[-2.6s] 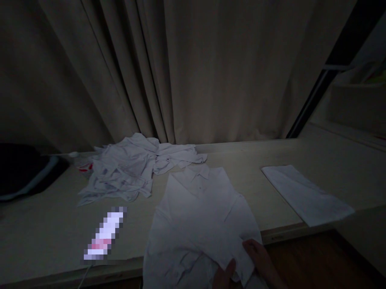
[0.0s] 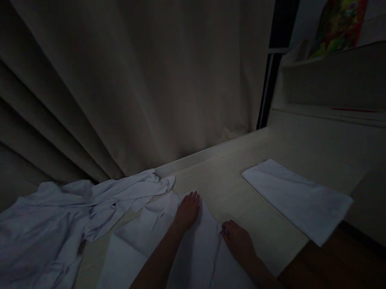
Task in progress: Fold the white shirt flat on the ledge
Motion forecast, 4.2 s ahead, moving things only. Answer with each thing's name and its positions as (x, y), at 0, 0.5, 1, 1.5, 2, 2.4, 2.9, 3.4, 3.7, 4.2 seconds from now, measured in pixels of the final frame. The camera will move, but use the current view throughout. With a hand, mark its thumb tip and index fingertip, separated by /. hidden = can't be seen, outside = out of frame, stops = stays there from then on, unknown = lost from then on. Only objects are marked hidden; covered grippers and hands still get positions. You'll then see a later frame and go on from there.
white collared shirt: (178, 265) (183, 262) (182, 263) (183, 264) (182, 268) (180, 276) (179, 277) (197, 229) (184, 254) (165, 278)
left hand: (198, 207)/(200, 197) (203, 204)/(199, 193) (206, 207)/(200, 192) (206, 208)/(199, 194) (206, 208)/(199, 194) (206, 208)/(200, 194) (206, 207)/(199, 192) (204, 204)/(200, 192) (203, 204)/(198, 191) (128, 235)/(126, 222)
right hand: (225, 232)/(222, 231) (230, 228)/(228, 228) (230, 226)/(227, 223) (231, 229)/(225, 222) (228, 248)/(224, 228) (228, 251)/(223, 230) (230, 252)/(224, 232) (227, 250)/(224, 228) (231, 250)/(226, 232) (187, 203)/(188, 194)

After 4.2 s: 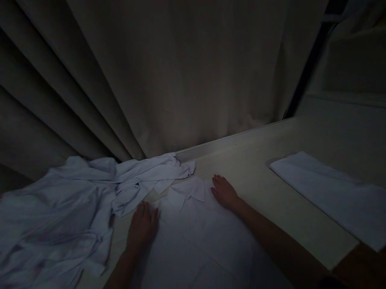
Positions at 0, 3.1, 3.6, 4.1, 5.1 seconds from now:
white collared shirt: (196, 257) outside outside outside outside
right hand: (213, 188)/(212, 179) outside outside (127, 282)/(132, 251) (135, 238)/(139, 218)

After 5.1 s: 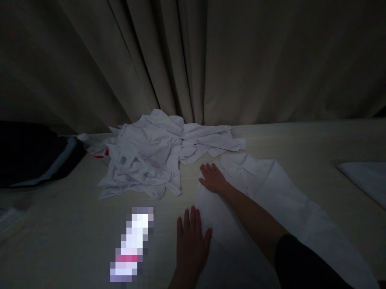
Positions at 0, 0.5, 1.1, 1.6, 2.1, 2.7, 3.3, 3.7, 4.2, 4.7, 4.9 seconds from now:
white collared shirt: (265, 245) (263, 233) (249, 213) (249, 214) (248, 211) (248, 210) (248, 212) stops
left hand: (208, 229)/(199, 211) (204, 216)/(196, 200) (204, 160)/(202, 165) (203, 162)/(201, 167) (199, 162)/(197, 165) (214, 172)/(208, 164) (215, 173)/(207, 164) (217, 174)/(208, 163) (217, 175)/(205, 163) (217, 174)/(207, 169) (215, 173)/(208, 170)
right hand: (200, 179)/(200, 167) (212, 169)/(212, 158) (276, 157)/(271, 155) (274, 157)/(272, 160) (273, 156)/(274, 160) (262, 165)/(262, 160) stops

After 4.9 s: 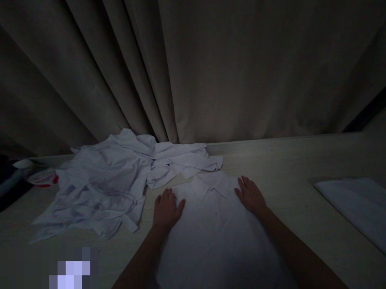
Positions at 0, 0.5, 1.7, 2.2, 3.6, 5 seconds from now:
white collared shirt: (218, 255) (218, 256) (218, 241) (222, 245) (217, 232) (219, 235)
left hand: (182, 201)/(176, 197) (183, 201)/(176, 189) (177, 197)/(170, 186) (179, 200)/(171, 189) (201, 184)/(196, 174) (206, 184)/(198, 174)
right hand: (236, 189)/(239, 179) (236, 189)/(239, 179) (188, 190)/(188, 178) (188, 192)/(191, 178) (219, 181)/(222, 172) (217, 182)/(226, 172)

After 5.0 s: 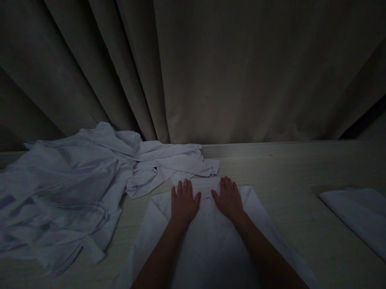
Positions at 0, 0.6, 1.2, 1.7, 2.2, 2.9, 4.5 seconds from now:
white collared shirt: (213, 258) (211, 257) outside outside outside outside outside
left hand: (199, 193)/(190, 181) (196, 197)/(192, 185) outside unknown
right hand: (212, 191)/(222, 179) (214, 193)/(217, 181) outside/(303, 268) unknown

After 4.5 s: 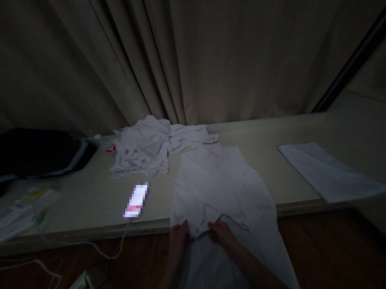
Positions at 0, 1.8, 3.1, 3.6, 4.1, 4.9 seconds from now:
left hand: (186, 221)/(184, 225) (179, 219)/(180, 226) (176, 176)/(175, 181) stops
right hand: (206, 222)/(209, 228) (217, 226)/(217, 233) (244, 228)/(246, 237) (241, 218)/(245, 230) (246, 225)/(251, 237) (250, 223)/(254, 240)

